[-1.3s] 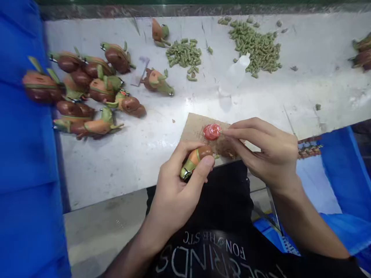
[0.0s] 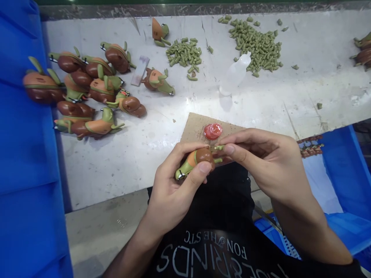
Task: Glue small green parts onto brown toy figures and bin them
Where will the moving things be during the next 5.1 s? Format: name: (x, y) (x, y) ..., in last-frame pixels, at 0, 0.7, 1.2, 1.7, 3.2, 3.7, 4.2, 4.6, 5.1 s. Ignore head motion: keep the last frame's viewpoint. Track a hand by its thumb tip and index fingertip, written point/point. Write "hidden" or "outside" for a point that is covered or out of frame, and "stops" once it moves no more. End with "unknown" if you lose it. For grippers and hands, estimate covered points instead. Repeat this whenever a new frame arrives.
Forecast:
brown and green toy figure: (195, 162) (199, 164) (197, 168) (180, 175) (287, 175) (287, 175) hidden hidden hidden
brown and green toy figure: (158, 82) (158, 82) (158, 82) (158, 82) (158, 82) (158, 82) (158, 82) (164, 74) (174, 106)
small green toy part: (219, 148) (215, 151) (214, 154) (239, 166) hidden hidden hidden hidden hidden
left hand: (210, 157)/(210, 150) (215, 162)/(213, 153) (217, 168)/(215, 156) (222, 176)/(220, 163) unknown
right hand: (219, 148)/(222, 145) (216, 150)/(214, 151) (218, 154)/(214, 159) (244, 171)/(236, 172) (293, 153)/(294, 152) unknown

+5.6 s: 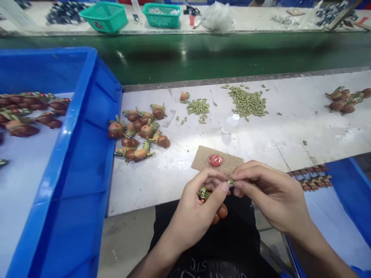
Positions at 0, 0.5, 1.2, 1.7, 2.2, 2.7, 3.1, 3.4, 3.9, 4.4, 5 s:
brown and green toy figure: (213, 205) (211, 203) (203, 187) (204, 185) (207, 181) (211, 181) (211, 181) (211, 181) (208, 178) (208, 179) (205, 183)
small green toy part: (230, 183) (225, 186) (222, 161) (223, 160) (225, 161) (226, 168) (223, 170) (223, 170) (223, 174) (223, 175) (221, 179)
left hand: (229, 182)/(226, 184) (224, 185)/(225, 194) (213, 185)/(212, 178) (213, 184)/(214, 172) (217, 178)/(216, 174) (220, 180)/(219, 174) (220, 181)/(220, 173) (219, 181)/(220, 173) (212, 176)/(212, 169) (212, 178)/(212, 169) (211, 180)/(208, 172)
right hand: (237, 181)/(233, 183) (223, 188)/(222, 186) (230, 166)/(220, 165) (231, 164)/(223, 163) (230, 162)/(225, 163) (225, 167)/(225, 171) (223, 170)/(222, 171) (223, 170)/(223, 170) (221, 176)/(222, 173) (220, 177)/(221, 174) (222, 178)/(218, 181)

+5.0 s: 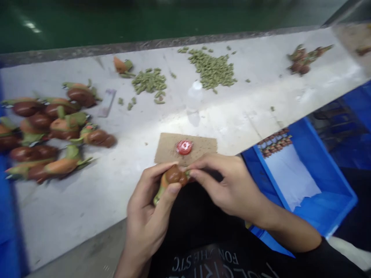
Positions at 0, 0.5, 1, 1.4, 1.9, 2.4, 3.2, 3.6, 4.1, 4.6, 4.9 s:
brown and green toy figure: (172, 180) (190, 183) (208, 186) (225, 195) (220, 192) (150, 191) (138, 189) (131, 207) (155, 202) (173, 195) (181, 194)
small green toy part: (188, 173) (200, 169) (220, 176) (237, 182) (238, 181) (165, 170) (154, 173) (155, 198) hidden hidden hidden
small green toy part: hidden hidden hidden hidden hidden hidden hidden hidden (178, 187) (187, 178) (190, 179)
right hand: (188, 171)/(184, 176) (201, 167)/(194, 166) (239, 184)/(226, 180) (242, 184)/(238, 184) (239, 185)/(234, 184) (176, 112)/(166, 119) (133, 103)/(132, 111) (119, 145)/(115, 144) (179, 184)/(176, 186) (184, 187)/(184, 184) (187, 185)/(184, 179)

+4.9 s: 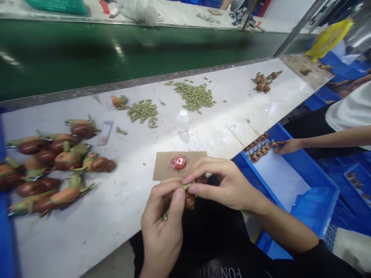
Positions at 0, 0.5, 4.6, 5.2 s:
small green toy part: (186, 188) (186, 162) (213, 149) (195, 156)
right hand: (184, 193)/(181, 188) (190, 163)/(185, 166) (211, 148)/(209, 148) (193, 154)/(196, 157)

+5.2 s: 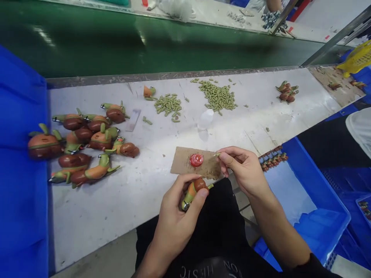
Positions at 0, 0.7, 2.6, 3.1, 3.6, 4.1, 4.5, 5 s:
brown and green toy figure: (194, 192) (194, 191) (283, 179) (264, 180) hidden hidden hidden hidden
brown and green toy figure: (126, 149) (126, 149) (126, 149) (126, 149) (126, 149) (126, 149) (147, 160) (164, 177)
small green toy part: (217, 155) (205, 176) hidden hidden hidden hidden hidden hidden
right hand: (217, 154)/(216, 156) (206, 175)/(205, 175) (273, 173)/(274, 174) (259, 175)/(260, 174) (275, 154)/(275, 157) (217, 117)/(215, 118) (224, 125)/(221, 124) (229, 152)/(230, 152)

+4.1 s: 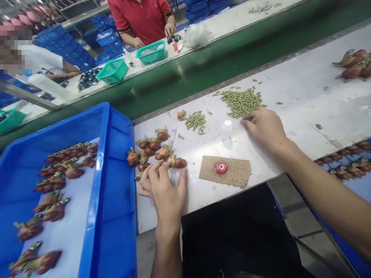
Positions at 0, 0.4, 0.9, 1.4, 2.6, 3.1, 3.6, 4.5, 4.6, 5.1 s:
brown and green toy figure: (178, 163) (181, 166) (187, 180) (197, 185) (209, 184) (201, 187) (204, 184) (209, 186) (208, 187) (205, 187)
small green toy part: hidden hidden (249, 161) (235, 167) (223, 166) (226, 166) (222, 174) (218, 179) stops
left hand: (180, 167)/(172, 163) (184, 168)/(183, 159) (200, 179)/(184, 175) (207, 185)/(201, 177) (220, 185)/(208, 177) (210, 184)/(211, 184) (217, 183)/(217, 183) (220, 187)/(219, 181) (221, 189)/(218, 181) (211, 189)/(214, 183)
right hand: (242, 121)/(241, 122) (249, 128)/(247, 127) (246, 159)/(250, 158) (230, 167)/(239, 166) (226, 168)/(220, 170) (224, 165)/(225, 167) (221, 172)/(222, 173) (219, 179)/(217, 178) (220, 180)/(217, 180) (219, 170)/(217, 167)

